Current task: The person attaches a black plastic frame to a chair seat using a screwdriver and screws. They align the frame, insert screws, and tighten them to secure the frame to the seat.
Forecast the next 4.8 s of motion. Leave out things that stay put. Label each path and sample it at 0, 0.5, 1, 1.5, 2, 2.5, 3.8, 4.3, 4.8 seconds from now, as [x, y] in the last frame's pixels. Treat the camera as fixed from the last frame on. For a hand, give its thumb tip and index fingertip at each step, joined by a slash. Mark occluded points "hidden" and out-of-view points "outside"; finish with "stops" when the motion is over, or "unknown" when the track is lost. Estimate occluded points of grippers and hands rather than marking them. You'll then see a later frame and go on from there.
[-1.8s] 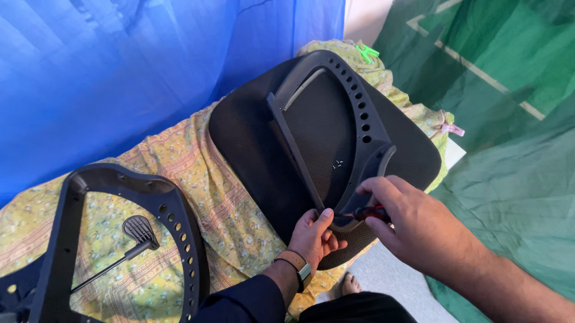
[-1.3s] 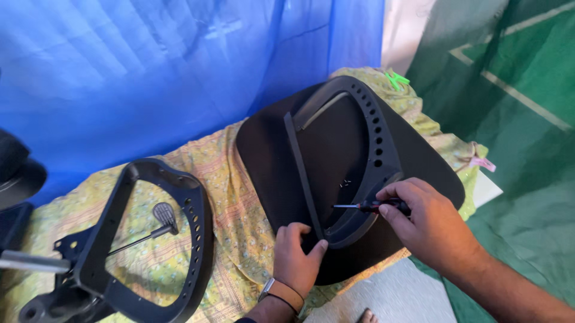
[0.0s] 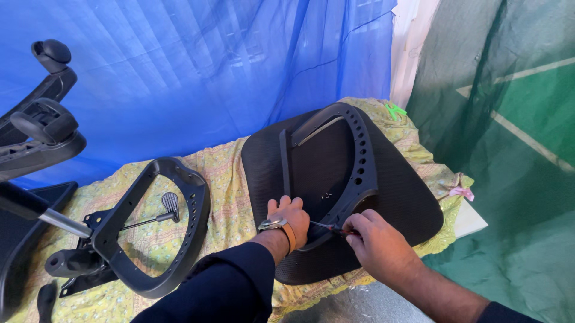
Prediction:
red and black screwdriver: [341, 230] [342, 231] [342, 233] [338, 231] [324, 221] [314, 224] [291, 216] [304, 224] [284, 237]
left hand: [301, 236]/[301, 229] [306, 239]/[299, 231] [298, 222]/[284, 234] [299, 216]/[302, 236] [299, 218]/[304, 240] [302, 219]/[304, 241] [302, 221]/[304, 242] [301, 221]/[304, 243] [307, 223]/[304, 244]
right hand: [348, 238]/[347, 229] [349, 237]/[348, 227] [351, 244]/[352, 228] [342, 242]/[348, 227] [320, 226]/[327, 212] [312, 230]/[317, 215] [282, 224]/[286, 214] [298, 232]/[308, 216] [277, 249]/[287, 229]

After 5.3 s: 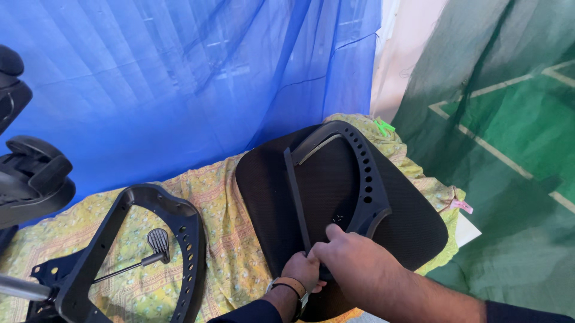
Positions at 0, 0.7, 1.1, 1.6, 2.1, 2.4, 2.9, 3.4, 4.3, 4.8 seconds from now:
red and black screwdriver: [334, 261] [345, 247] [335, 246] [346, 269] [344, 269] [339, 259] [340, 257] [344, 252] [322, 223] [317, 223]
right hand: [339, 280]/[318, 261] [336, 261]/[339, 232] [332, 255]/[324, 225] [355, 286]/[337, 269] [345, 287]/[341, 265] [328, 268]/[340, 250] [336, 272]/[343, 244] [358, 263]/[360, 257] [326, 264]/[328, 255] [323, 263]/[325, 255]

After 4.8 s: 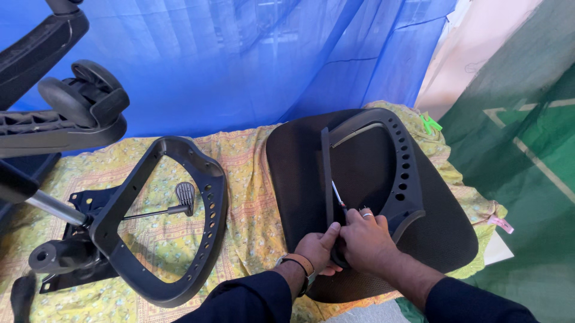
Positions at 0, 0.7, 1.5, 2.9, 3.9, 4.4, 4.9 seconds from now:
red and black screwdriver: [343, 206] [340, 205] [340, 204] [342, 205] [343, 200] [353, 201] [354, 198]
black plastic armrest frame with holes: [403, 196] [402, 196] [403, 197] [406, 199] [411, 196] [416, 191] [422, 197]
left hand: [337, 222]/[340, 247] [335, 221]/[338, 248] [336, 222]/[339, 251] [337, 222]/[342, 252] [330, 219]/[340, 252] [334, 232]/[339, 241] [337, 234]/[339, 235]
right hand: [343, 246]/[346, 239] [339, 246]/[346, 238] [341, 252]/[346, 244] [346, 250]/[348, 242] [346, 250]/[347, 243] [354, 252]/[354, 242] [352, 248]/[353, 242]

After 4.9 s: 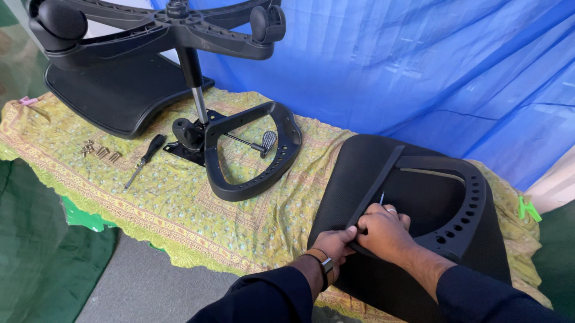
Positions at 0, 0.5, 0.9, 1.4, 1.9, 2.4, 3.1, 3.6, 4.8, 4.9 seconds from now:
red and black screwdriver: [382, 201] [383, 205] [383, 204] [379, 214] [410, 217] [375, 218] [364, 217] [345, 206] [337, 200] [337, 208]
black plastic armrest frame with holes: [447, 239] [447, 241] [447, 240] [447, 240] [476, 214] [456, 233] [454, 233] [440, 243] [434, 242] [436, 246]
left hand: [353, 228]/[356, 235] [352, 229]/[356, 235] [350, 232]/[354, 237] [349, 229]/[354, 237] [349, 230]/[354, 237] [348, 227]/[353, 235] [347, 226]/[352, 233] [345, 231]/[350, 237] [345, 234]/[351, 241] [344, 238]/[352, 240]
right hand: [358, 237]/[362, 235] [356, 240]/[363, 237] [355, 241]/[359, 237] [363, 241]/[384, 227] [421, 202]/[427, 202] [381, 204]/[384, 204] [365, 205]/[369, 200] [337, 216]/[340, 204] [338, 204]/[334, 183] [327, 206]/[334, 187]

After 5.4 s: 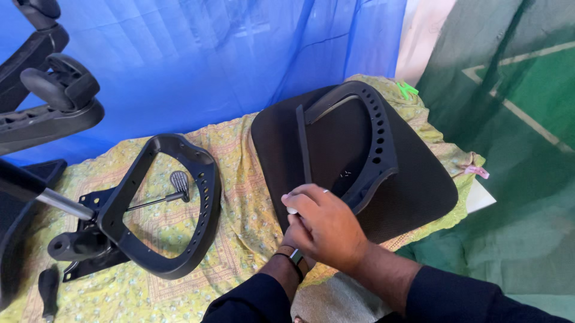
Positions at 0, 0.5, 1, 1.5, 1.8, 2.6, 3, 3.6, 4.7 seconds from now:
red and black screwdriver: [293, 210] [312, 196] [316, 197] [315, 192] [315, 193] [300, 192] [298, 184] [298, 203] [309, 188]
left hand: [323, 210]/[335, 207] [316, 210]/[323, 211] [314, 209]/[321, 210] [315, 207]/[321, 208] [314, 205]/[319, 208] [303, 188]/[314, 203] [304, 194]/[315, 200] [314, 196]/[324, 195] [309, 198]/[319, 201]
right hand: [291, 218]/[285, 198] [307, 195]/[300, 180] [314, 198]/[309, 184] [313, 201]/[302, 175] [317, 183]/[302, 171] [296, 195]/[282, 187] [289, 188]/[274, 178] [296, 207]/[279, 195] [301, 191]/[287, 178]

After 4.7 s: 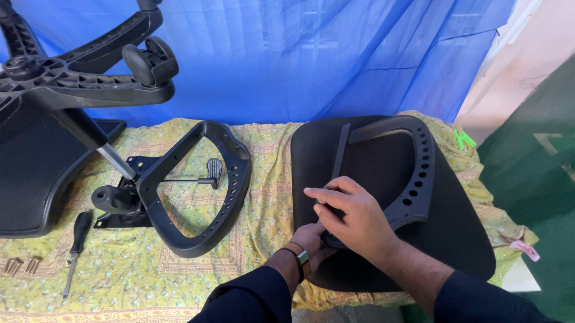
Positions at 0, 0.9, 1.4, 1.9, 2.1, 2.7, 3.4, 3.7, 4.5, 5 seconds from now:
red and black screwdriver: [327, 208] [322, 211] [305, 238] [317, 222] [308, 231] [306, 235] [301, 230] [299, 227] [325, 209] [337, 201]
black plastic armrest frame with holes: [411, 201] [409, 198] [424, 204] [416, 213] [414, 203] stops
left hand: [326, 218]/[335, 223] [327, 218]/[336, 222] [329, 223]/[341, 232] [326, 233]/[338, 240] [311, 232]/[325, 229] [311, 227]/[331, 230] [328, 235]/[340, 237] [329, 234]/[340, 238] [327, 222]/[335, 230] [328, 222]/[337, 232]
right hand: [319, 209]/[309, 193] [321, 211]/[309, 192] [306, 244]/[297, 219] [312, 229]/[312, 211] [302, 238]/[303, 221] [302, 243]/[299, 223] [297, 238]/[293, 219] [294, 235]/[291, 217] [322, 216]/[318, 198] [335, 204]/[333, 184]

